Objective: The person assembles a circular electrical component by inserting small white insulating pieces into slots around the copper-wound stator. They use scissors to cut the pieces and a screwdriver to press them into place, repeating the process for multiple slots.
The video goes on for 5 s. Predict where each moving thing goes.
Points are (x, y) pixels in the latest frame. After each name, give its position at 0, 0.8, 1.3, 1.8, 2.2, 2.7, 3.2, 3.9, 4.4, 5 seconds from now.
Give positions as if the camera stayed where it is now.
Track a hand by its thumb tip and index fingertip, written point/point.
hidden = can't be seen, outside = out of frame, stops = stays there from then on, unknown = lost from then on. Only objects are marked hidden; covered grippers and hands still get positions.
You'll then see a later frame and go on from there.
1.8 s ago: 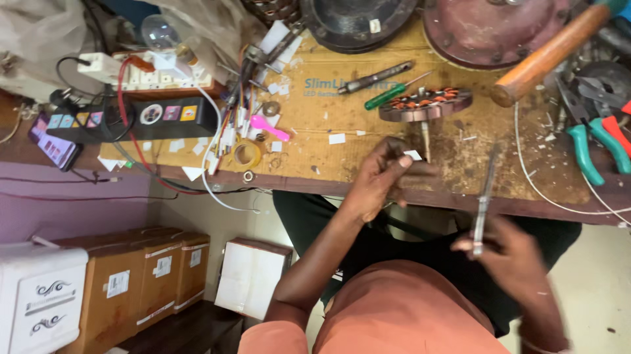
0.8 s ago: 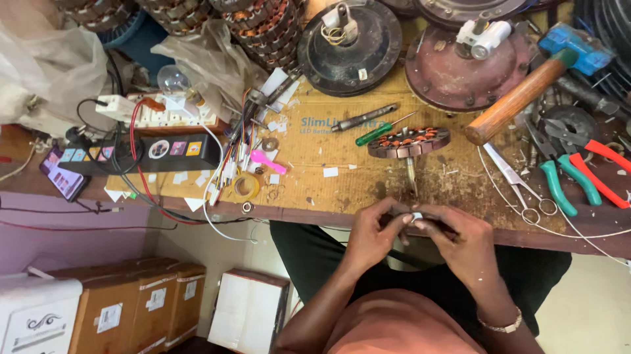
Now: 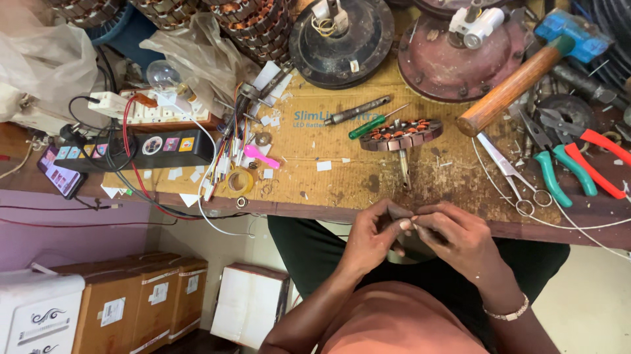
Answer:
small white insulating piece: (412, 219) (415, 207) (417, 210) (421, 219) (419, 211) (421, 206) (424, 209) (428, 226) (440, 205) (475, 220)
left hand: (407, 221)/(409, 218) (415, 208)/(411, 204) (408, 216)/(407, 207) (417, 218)/(417, 214) (413, 214)/(410, 212) (417, 209)/(415, 205) (419, 215)/(416, 204) (428, 238)/(425, 224) (419, 217)/(420, 179) (397, 151)/(409, 118)
right hand: (417, 228)/(419, 218) (424, 207)/(423, 201) (424, 209)/(430, 201) (430, 222)/(428, 212) (426, 216)/(425, 208) (427, 208)/(429, 200) (426, 212)/(427, 203) (430, 223)/(426, 222) (447, 214)/(442, 206) (479, 223)/(480, 218)

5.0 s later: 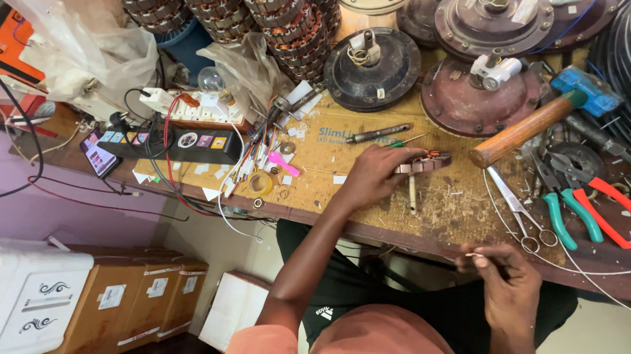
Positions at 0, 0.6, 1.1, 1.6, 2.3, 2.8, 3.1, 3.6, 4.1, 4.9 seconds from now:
copper-wound stator with shaft: (414, 163) (408, 193) (406, 193) (403, 189) (391, 181) (391, 181) (391, 181) (391, 181) (395, 193) (417, 199)
small white insulating piece: (473, 255) (414, 225) (410, 218) (417, 212) (425, 205) (442, 198) (440, 199) (432, 222) (446, 212) (468, 244)
left hand: (406, 178)/(420, 150) (397, 208)/(421, 174) (396, 206)/(413, 187) (391, 208)/(411, 180) (157, 145)/(159, 128) (148, 162)/(152, 139) (146, 150)/(155, 141) (162, 156)/(164, 147) (375, 210)/(372, 180) (409, 220)/(428, 173)
right hand: (477, 258)/(479, 253) (423, 223)/(425, 224) (418, 222)/(421, 220) (414, 226)/(414, 220) (433, 211)/(439, 212) (442, 198)/(439, 194) (440, 195)/(439, 189) (439, 223)/(444, 218) (448, 215)/(449, 211) (471, 244)/(476, 241)

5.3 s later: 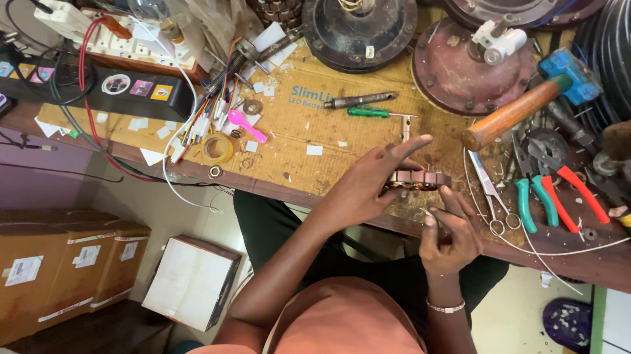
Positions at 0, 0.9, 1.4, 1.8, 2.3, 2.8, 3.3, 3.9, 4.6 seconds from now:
small white insulating piece: (426, 211) (424, 209) (420, 208) (421, 202) (416, 208) (439, 199) (435, 189) (434, 188) (425, 191)
left hand: (397, 193)/(427, 133) (396, 200)/(413, 163) (407, 198)/(425, 166) (402, 193)/(429, 167) (402, 189)/(425, 161) (407, 190)/(428, 165) (404, 191)/(430, 167) (408, 192)/(432, 166) (416, 197)/(430, 171)
right hand: (431, 211)/(435, 209) (426, 208)/(431, 205) (424, 206)/(429, 207) (423, 202)/(433, 199) (419, 208)/(429, 204) (442, 199)/(450, 197) (445, 194)/(445, 184) (442, 191)/(447, 189) (435, 197)/(436, 187)

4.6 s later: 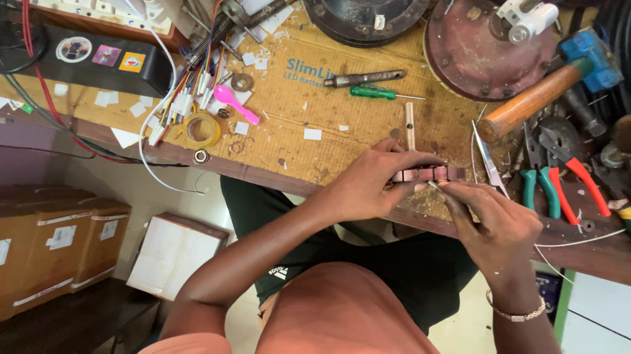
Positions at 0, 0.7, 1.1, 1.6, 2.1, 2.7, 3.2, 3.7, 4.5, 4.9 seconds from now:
copper-wound stator with shaft: (420, 174) (426, 175) (426, 177) (426, 179) (422, 174) (426, 173) (426, 171) (426, 170) (424, 164) (428, 162)
small white insulating piece: (434, 185) (437, 183) (438, 185) (442, 188) (445, 180) (434, 182) (438, 177) (440, 177) (440, 170) (443, 168)
left hand: (424, 191)/(440, 163) (422, 189)/(435, 160) (427, 189)/(432, 167) (421, 185)/(428, 173) (434, 190)/(436, 165) (418, 187)/(439, 153) (423, 187)/(434, 155) (428, 180)/(427, 165) (426, 176)/(422, 162) (425, 174)/(424, 161)
right hand: (444, 192)/(448, 182) (447, 198)/(449, 182) (453, 201)/(449, 182) (455, 204)/(449, 187) (457, 187)/(459, 178) (445, 190)/(450, 179) (448, 190)/(447, 176) (451, 189)/(450, 177) (455, 184)/(451, 171) (458, 176)/(449, 167)

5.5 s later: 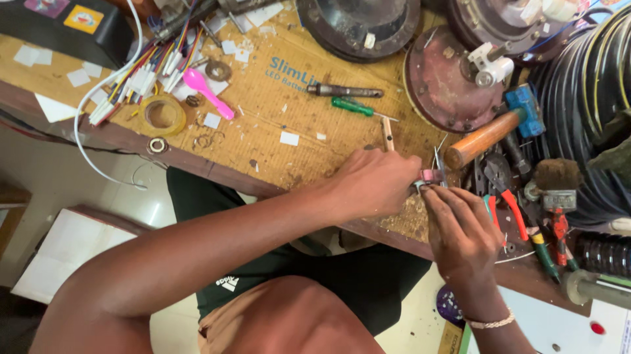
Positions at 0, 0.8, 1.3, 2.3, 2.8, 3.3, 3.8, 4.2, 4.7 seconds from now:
copper-wound stator with shaft: (404, 178) (404, 179) (401, 176) (393, 194) (396, 192) (403, 193) (398, 193) (405, 199) (417, 193)
small white insulating piece: (419, 184) (420, 188) (418, 187) (394, 208) (396, 204) (405, 207) (398, 206) (405, 212) (431, 202)
left hand: (398, 186)/(402, 175) (405, 192)/(404, 180) (402, 196)/(406, 182) (383, 207)/(392, 179) (389, 205)/(404, 176) (392, 218)/(392, 175) (389, 210)/(390, 179) (399, 215)/(401, 185) (400, 208)/(427, 174)
right hand: (429, 200)/(428, 187) (431, 202)/(427, 193) (427, 202)/(427, 194) (408, 216)/(407, 167) (406, 209)/(408, 177) (409, 215)/(427, 175) (401, 211)/(421, 180) (412, 211)/(430, 186) (438, 209)/(446, 202)

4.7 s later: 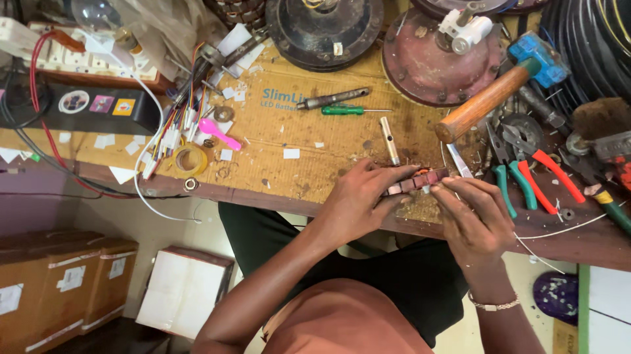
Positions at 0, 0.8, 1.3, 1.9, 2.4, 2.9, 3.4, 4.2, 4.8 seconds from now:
copper-wound stator with shaft: (410, 184) (406, 184) (404, 182) (390, 190) (386, 197) (390, 198) (395, 202) (391, 203) (390, 201)
small white insulating piece: (427, 189) (428, 188) (418, 185) (402, 200) (389, 206) (392, 209) hidden hidden hidden
left hand: (400, 201)/(412, 165) (407, 198)/(423, 165) (398, 193)/(415, 165) (380, 203)/(402, 176) (387, 215)/(382, 182) (387, 209)/(378, 184) (395, 227)/(391, 190) (388, 222)/(381, 201) (393, 220)/(381, 200)
right hand: (438, 194)/(438, 185) (439, 202)/(433, 183) (431, 190)/(422, 179) (412, 203)/(418, 195) (395, 210)/(404, 179) (402, 209)/(408, 180) (418, 215)/(425, 180) (404, 215)/(409, 194) (404, 211)/(410, 194)

